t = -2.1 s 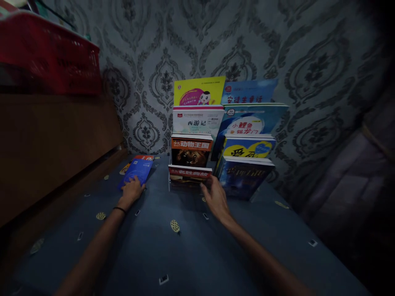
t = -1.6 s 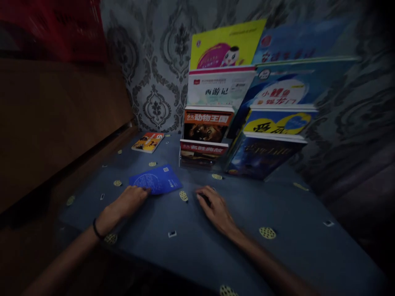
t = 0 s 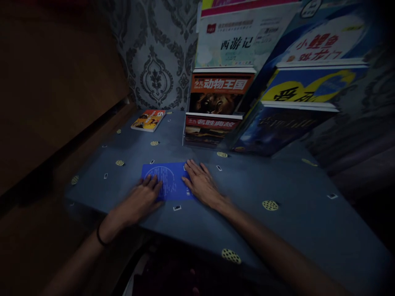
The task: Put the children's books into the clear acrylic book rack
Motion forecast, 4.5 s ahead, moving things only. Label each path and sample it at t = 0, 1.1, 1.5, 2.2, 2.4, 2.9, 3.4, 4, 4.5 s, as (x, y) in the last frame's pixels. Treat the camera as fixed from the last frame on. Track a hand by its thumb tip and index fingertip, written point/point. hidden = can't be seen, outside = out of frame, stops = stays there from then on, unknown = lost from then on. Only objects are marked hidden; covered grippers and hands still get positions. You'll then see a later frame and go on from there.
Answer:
blue booklet with white lettering: (169, 181) (173, 175) (175, 200) (176, 197) (174, 197) (176, 199) (176, 212) (189, 190) (217, 152)
left hand: (163, 201)/(163, 182) (148, 171)/(154, 167) (165, 184)/(168, 175) (189, 204)/(185, 179) (169, 197)/(164, 173) (160, 194)/(156, 176) (166, 196)/(155, 190) (171, 175)/(169, 171) (180, 163)/(174, 158)
right hand: (182, 177)/(182, 166) (219, 180)/(220, 157) (183, 194)/(176, 176) (190, 187)/(187, 172) (190, 186)/(188, 171) (164, 232)/(156, 209) (203, 200)/(196, 188) (208, 186)/(206, 181) (222, 163)/(217, 168)

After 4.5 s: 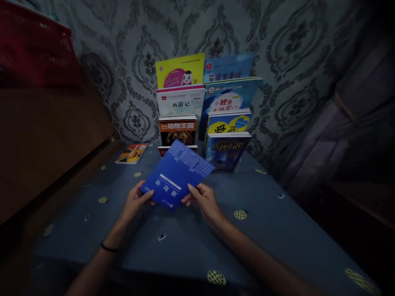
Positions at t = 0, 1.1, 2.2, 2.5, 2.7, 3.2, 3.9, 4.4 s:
blue booklet with white lettering: (175, 175) (178, 152) (179, 158) (179, 158) (179, 156) stops
left hand: (156, 188)/(153, 185) (160, 147)/(160, 145) (162, 153)/(162, 152) (163, 153)/(164, 155) (163, 149)/(163, 153) (162, 147)/(163, 151) (163, 148)/(163, 151) (164, 149)/(162, 146)
right hand: (186, 183)/(187, 188) (193, 159)/(189, 161) (196, 155)/(194, 147) (195, 154)/(191, 152) (194, 151)/(190, 150) (192, 147)/(190, 149) (193, 149)/(193, 145) (192, 150)/(195, 149)

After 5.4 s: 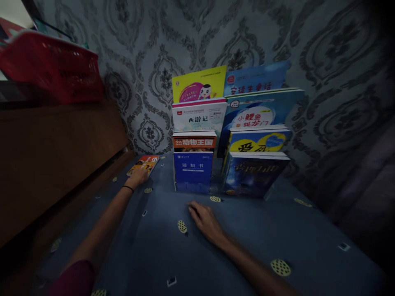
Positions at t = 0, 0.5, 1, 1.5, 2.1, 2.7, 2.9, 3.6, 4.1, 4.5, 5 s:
orange and yellow illustrated book: (144, 166) (145, 166) (136, 227) (141, 249) (170, 257) (171, 259) (168, 258) (151, 273) (146, 246) (146, 247) (161, 247)
left hand: (150, 177)/(148, 172) (156, 177)/(155, 171) (150, 251)/(152, 248) (126, 221)/(128, 212) (159, 244)/(167, 220) (158, 244)/(165, 223) (157, 241)/(153, 216) (176, 227)/(175, 207) (161, 280)/(171, 256) (172, 281)/(166, 248) (163, 280)/(173, 249)
right hand: (190, 208)/(184, 207) (190, 208)/(184, 210) (189, 209)/(183, 208) (161, 266)/(159, 245) (161, 254)/(153, 230) (183, 260)/(181, 230) (181, 260)/(181, 230) outside (122, 286)/(122, 256) (131, 233)/(131, 232) (168, 228)/(166, 217)

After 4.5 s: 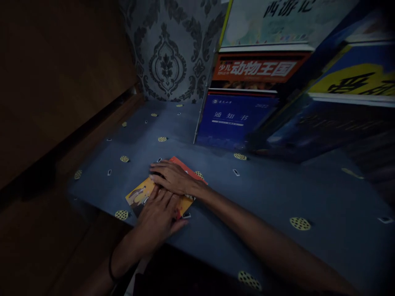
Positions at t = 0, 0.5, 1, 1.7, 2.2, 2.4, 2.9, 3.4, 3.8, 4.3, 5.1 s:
orange and yellow illustrated book: (167, 191) (183, 191) (185, 194) (185, 192) (187, 193) (187, 194) (188, 194) (201, 206) (194, 210) (195, 208) (192, 205)
left hand: (191, 218)/(184, 193) (183, 217)/(193, 195) (185, 190)/(177, 166) (171, 182)/(165, 161) (170, 183)/(165, 167) (192, 208)/(189, 186) (174, 217)/(172, 182) (173, 214)/(163, 199) (178, 174)/(170, 179) (208, 239)/(220, 225) (178, 198)/(181, 179)
right hand: (149, 176)/(148, 175) (187, 176)/(184, 166) (196, 180)/(194, 160) (198, 204)/(207, 173) (203, 219)/(211, 183) (204, 218)/(211, 183) (202, 229)/(211, 186) (231, 217)/(222, 198) (223, 196)/(235, 211) (199, 223)/(189, 205) (200, 203)/(202, 179)

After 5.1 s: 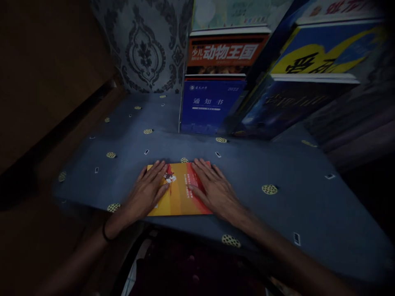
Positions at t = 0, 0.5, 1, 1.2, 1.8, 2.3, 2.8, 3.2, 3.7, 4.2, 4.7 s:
orange and yellow illustrated book: (180, 188) (182, 188) (184, 189) (182, 191) (193, 178) (176, 159) (175, 165) (176, 164) (179, 168) stops
left hand: (166, 184)/(168, 166) (166, 183)/(165, 165) (195, 221)/(189, 189) (186, 218)/(190, 197) (170, 182)/(173, 180) (142, 144)/(147, 158) (152, 148)/(159, 150) (153, 149)/(157, 151) (164, 163)/(164, 153) (166, 163)/(167, 151) (179, 159)/(181, 148)
right hand: (187, 185)/(188, 164) (194, 185)/(196, 164) (197, 181)/(196, 166) (199, 186)/(198, 169) (212, 184)/(210, 182) (188, 175)/(184, 165) (188, 173)/(184, 168) (189, 172)/(185, 166) (194, 165)/(193, 160) (175, 159)/(169, 149) (191, 147)/(183, 140)

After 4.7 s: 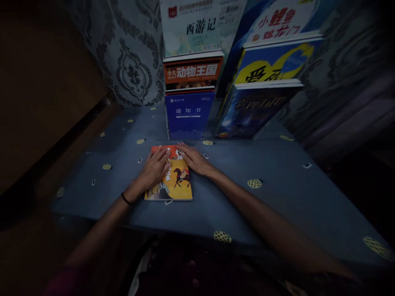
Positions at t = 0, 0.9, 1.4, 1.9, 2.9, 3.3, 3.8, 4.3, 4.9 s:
orange and yellow illustrated book: (170, 173) (168, 173) (166, 173) (167, 175) (163, 170) (170, 156) (172, 188) stops
left hand: (170, 164)/(172, 154) (161, 182)/(167, 172) (150, 168)/(148, 161) (149, 170)/(147, 165) (150, 169)/(147, 156) (150, 188)/(170, 165) (162, 216)/(185, 202) (163, 215)/(184, 201) (159, 215)/(179, 201)
right hand: (180, 152)/(173, 146) (176, 188)/(175, 169) (177, 195)/(176, 172) (177, 195)/(176, 170) (175, 192)/(173, 167) (199, 129)/(173, 139) (173, 172)/(165, 168) (150, 184)/(144, 177) (196, 186)/(185, 174)

